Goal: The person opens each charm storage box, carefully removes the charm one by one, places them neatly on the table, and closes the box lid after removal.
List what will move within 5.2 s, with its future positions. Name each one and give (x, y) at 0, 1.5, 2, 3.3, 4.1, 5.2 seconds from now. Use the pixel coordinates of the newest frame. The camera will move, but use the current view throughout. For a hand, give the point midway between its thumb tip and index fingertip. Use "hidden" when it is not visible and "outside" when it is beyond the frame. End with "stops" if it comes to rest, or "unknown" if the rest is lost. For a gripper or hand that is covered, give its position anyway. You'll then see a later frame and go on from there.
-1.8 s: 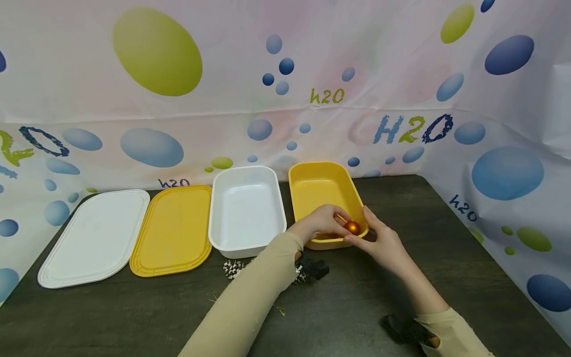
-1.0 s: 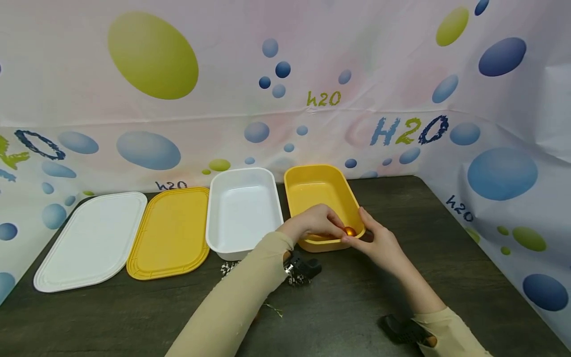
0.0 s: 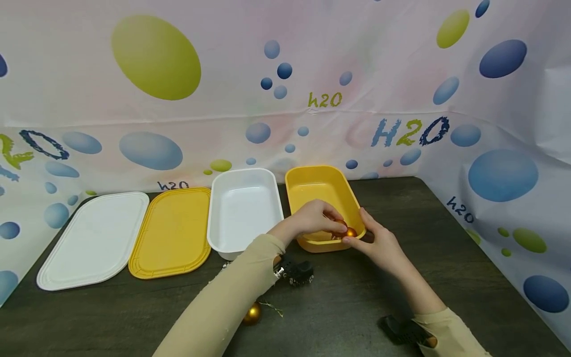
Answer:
left hand: (346, 230) (288, 304) (287, 310) (288, 305) (332, 234) (352, 228)

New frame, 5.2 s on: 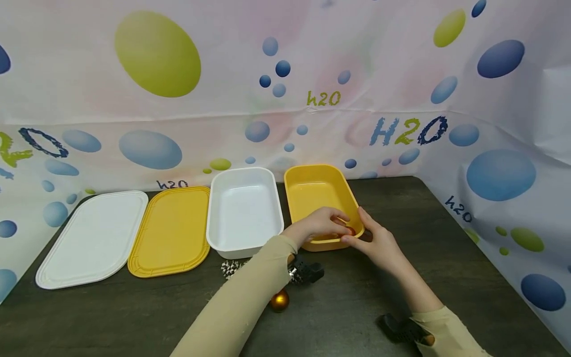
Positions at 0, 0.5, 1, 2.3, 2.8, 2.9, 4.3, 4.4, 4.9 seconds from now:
gold ball ornament: (348, 232) (347, 233) (346, 234) (339, 219) (320, 251) (316, 257) (306, 295) stops
left hand: (351, 227) (350, 233) (348, 234) (343, 217) (325, 253) (321, 259) (310, 300) (310, 301) (305, 291)

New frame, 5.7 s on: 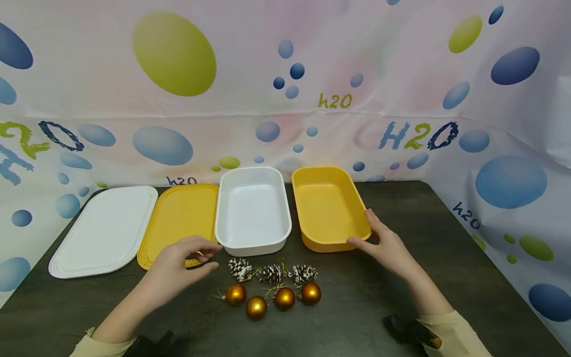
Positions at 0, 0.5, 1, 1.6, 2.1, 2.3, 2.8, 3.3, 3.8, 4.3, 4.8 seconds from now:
white plastic lid: (106, 230) (106, 230) (106, 230) (106, 230) (105, 232) (103, 230) (105, 226) (124, 214) (119, 210) (133, 194) (176, 184)
left hand: (220, 260) (176, 252) (141, 252) (130, 257) (132, 258) (127, 259) (117, 258) (99, 244) (93, 222) (83, 213) (112, 209)
right hand: (358, 223) (347, 219) (298, 239) (307, 239) (292, 240) (287, 236) stops

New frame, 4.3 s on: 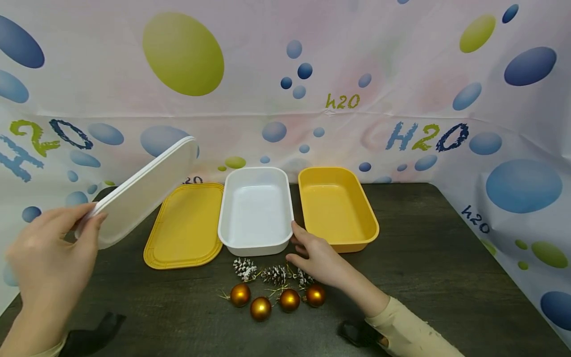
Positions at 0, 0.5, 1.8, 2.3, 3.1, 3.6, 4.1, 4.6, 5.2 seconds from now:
white plastic lid: (140, 192) (182, 184) (253, 199) (256, 203) (256, 206) stops
left hand: (92, 211) (119, 207) (212, 224) (219, 220) (220, 227) (218, 228) (218, 230) (217, 229) (211, 248)
right hand: (288, 239) (289, 239) (289, 220) (292, 218) (289, 224) (288, 223) (287, 229) (289, 229) (307, 226)

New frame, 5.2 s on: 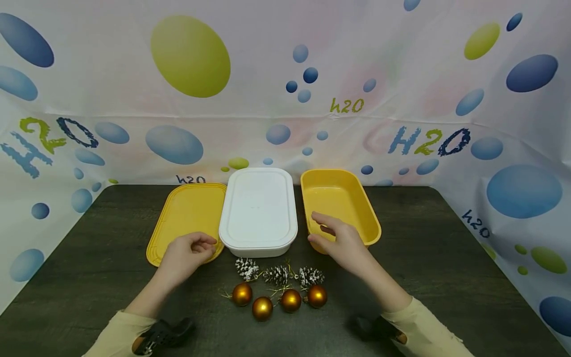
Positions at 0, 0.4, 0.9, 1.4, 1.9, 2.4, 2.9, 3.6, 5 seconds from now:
yellow plastic lid: (188, 224) (188, 224) (188, 224) (187, 223) (181, 217) (175, 210) (176, 202) (165, 211) (235, 210)
left hand: (213, 248) (214, 259) (212, 262) (208, 261) (191, 246) (174, 226) (163, 219) (138, 216) (183, 211)
right hand: (309, 227) (331, 225) (357, 227) (364, 228) (364, 229) unknown

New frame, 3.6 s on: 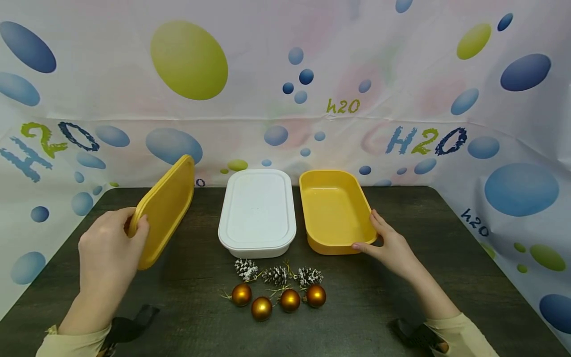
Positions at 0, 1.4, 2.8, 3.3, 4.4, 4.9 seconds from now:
yellow plastic lid: (164, 211) (233, 210) (314, 205) (334, 201) (338, 204) (337, 205)
left hand: (137, 216) (181, 211) (272, 218) (300, 225) (311, 229) (314, 232)

